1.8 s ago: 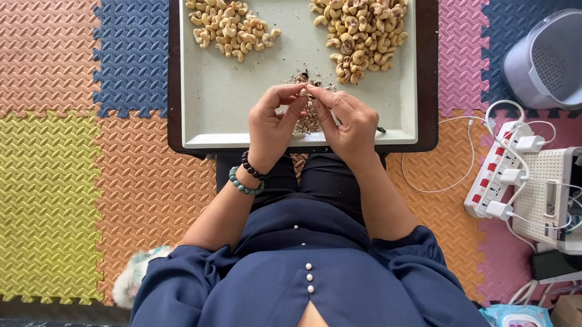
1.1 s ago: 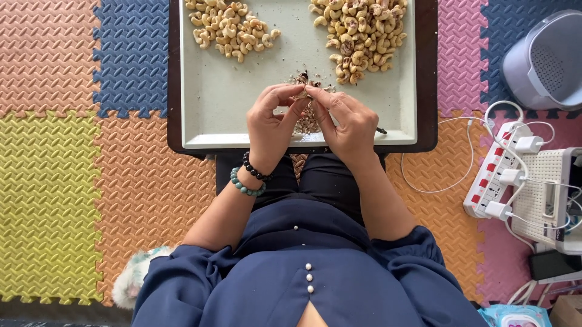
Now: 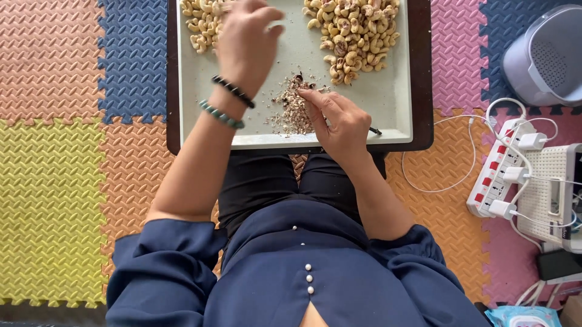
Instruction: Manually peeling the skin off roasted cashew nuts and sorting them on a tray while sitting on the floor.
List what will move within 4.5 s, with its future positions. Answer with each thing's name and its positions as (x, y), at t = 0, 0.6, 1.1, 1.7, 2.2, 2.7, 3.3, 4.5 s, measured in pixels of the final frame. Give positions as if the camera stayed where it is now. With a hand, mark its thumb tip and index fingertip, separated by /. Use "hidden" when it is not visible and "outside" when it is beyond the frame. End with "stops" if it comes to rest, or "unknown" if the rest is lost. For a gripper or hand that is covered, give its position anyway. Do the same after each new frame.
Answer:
cashew nut: hidden (300, 51) (297, 92) stops
left hand: (280, 24)/(282, 15) (296, 57)/(301, 45) (297, 105)/(293, 83) stops
right hand: (308, 100)/(302, 89) (311, 95)/(311, 80) (306, 100)/(298, 85) (304, 99)/(298, 87) stops

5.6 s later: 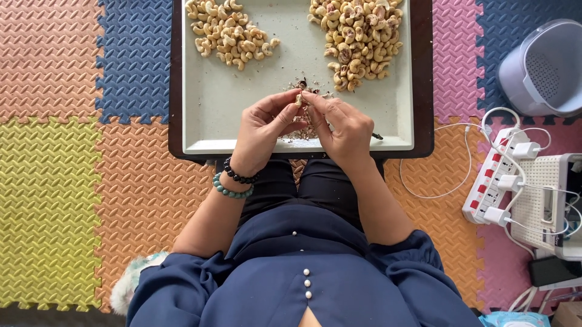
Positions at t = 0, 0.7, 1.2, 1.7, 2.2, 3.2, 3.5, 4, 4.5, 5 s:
small black-handled peeling knife: (376, 136) (378, 137) (376, 136) (376, 137) (375, 138) (378, 138) (381, 134) (392, 137) (377, 137) (378, 133)
cashew nut: hidden hidden hidden hidden hidden hidden hidden (318, 52) (299, 100) (297, 99)
left hand: (295, 107)/(297, 92) (299, 110)/(298, 93) (286, 97)/(293, 99) (299, 108)/(300, 97) (302, 111)/(299, 100) (297, 97)/(293, 90) (282, 33)/(285, 18) (320, 61)/(324, 43) (303, 112)/(297, 91) (299, 112)/(294, 91)
right hand: (311, 107)/(305, 97) (308, 108)/(300, 98) (309, 111)/(303, 99) (310, 108)/(303, 100) (310, 110)/(304, 101) (315, 103)/(308, 94) (314, 102)/(311, 90) (335, 95)/(338, 81) (309, 111)/(303, 95) (307, 109)/(300, 96)

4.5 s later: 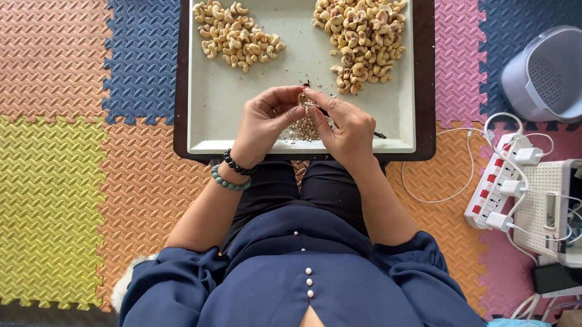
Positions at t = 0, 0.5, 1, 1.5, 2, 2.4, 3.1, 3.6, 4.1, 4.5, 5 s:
left hand: (306, 110)/(301, 89) (302, 110)/(297, 89) (307, 110)/(297, 94) (290, 96)/(294, 91) (290, 99)/(294, 87) (290, 100)/(294, 87) (294, 101)/(298, 93) (292, 99)/(296, 85) (297, 103)/(294, 78) (302, 104)/(302, 83) (300, 107)/(301, 86)

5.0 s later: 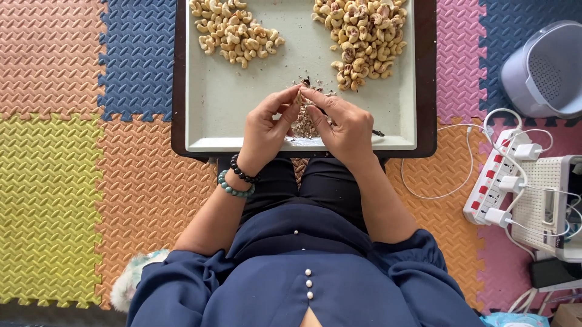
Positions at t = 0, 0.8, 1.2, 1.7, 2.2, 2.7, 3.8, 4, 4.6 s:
left hand: (298, 106)/(299, 85) (296, 106)/(302, 97) (297, 107)/(299, 89) stops

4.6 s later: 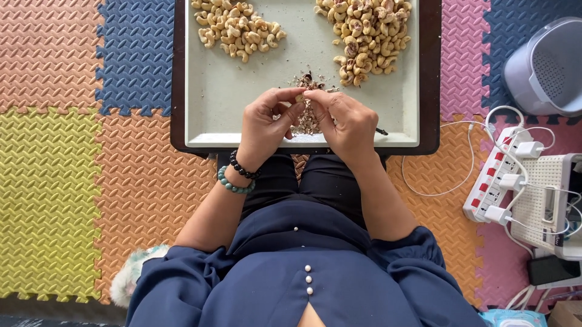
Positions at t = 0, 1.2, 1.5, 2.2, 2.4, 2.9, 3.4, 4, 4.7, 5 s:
small black-handled peeling knife: (381, 132) (378, 136) (379, 137) (380, 132) (382, 134) (379, 134) (380, 135) (382, 137) (389, 137) (415, 141)
left hand: (302, 104)/(300, 89) (298, 112)/(301, 98) (293, 106)/(297, 93) (301, 103)/(305, 89) (303, 107)/(305, 94) (302, 107)/(304, 93) (303, 109)/(304, 95) (304, 108)/(306, 96) (269, 46)/(268, 27) (335, 56)/(343, 54)
right hand: (311, 101)/(305, 94) (309, 111)/(304, 104) (317, 102)/(311, 95) (316, 100)/(310, 85) (314, 98)/(307, 92) (311, 103)/(305, 94) (313, 102)/(309, 92) (320, 100)/(313, 91) (320, 98)/(317, 84) (357, 93)/(356, 78)

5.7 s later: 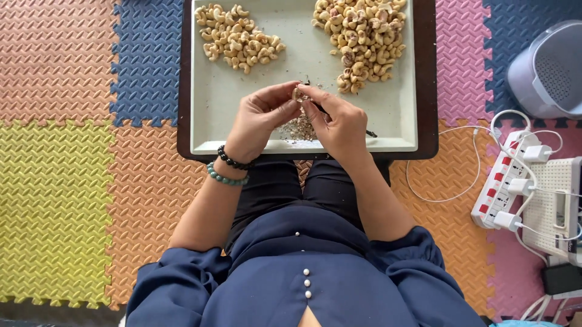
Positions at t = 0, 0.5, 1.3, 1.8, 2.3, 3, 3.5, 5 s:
left hand: (295, 103)/(294, 84) (291, 110)/(291, 93) (295, 109)/(294, 93) (295, 110)/(295, 95) (291, 109)/(293, 96) stops
right hand: (302, 101)/(300, 88) (298, 108)/(293, 96) (304, 109)/(296, 98) (309, 105)/(301, 98) (300, 107)/(294, 102) (304, 106)/(294, 94) (301, 109)/(296, 98) (304, 108)/(298, 97)

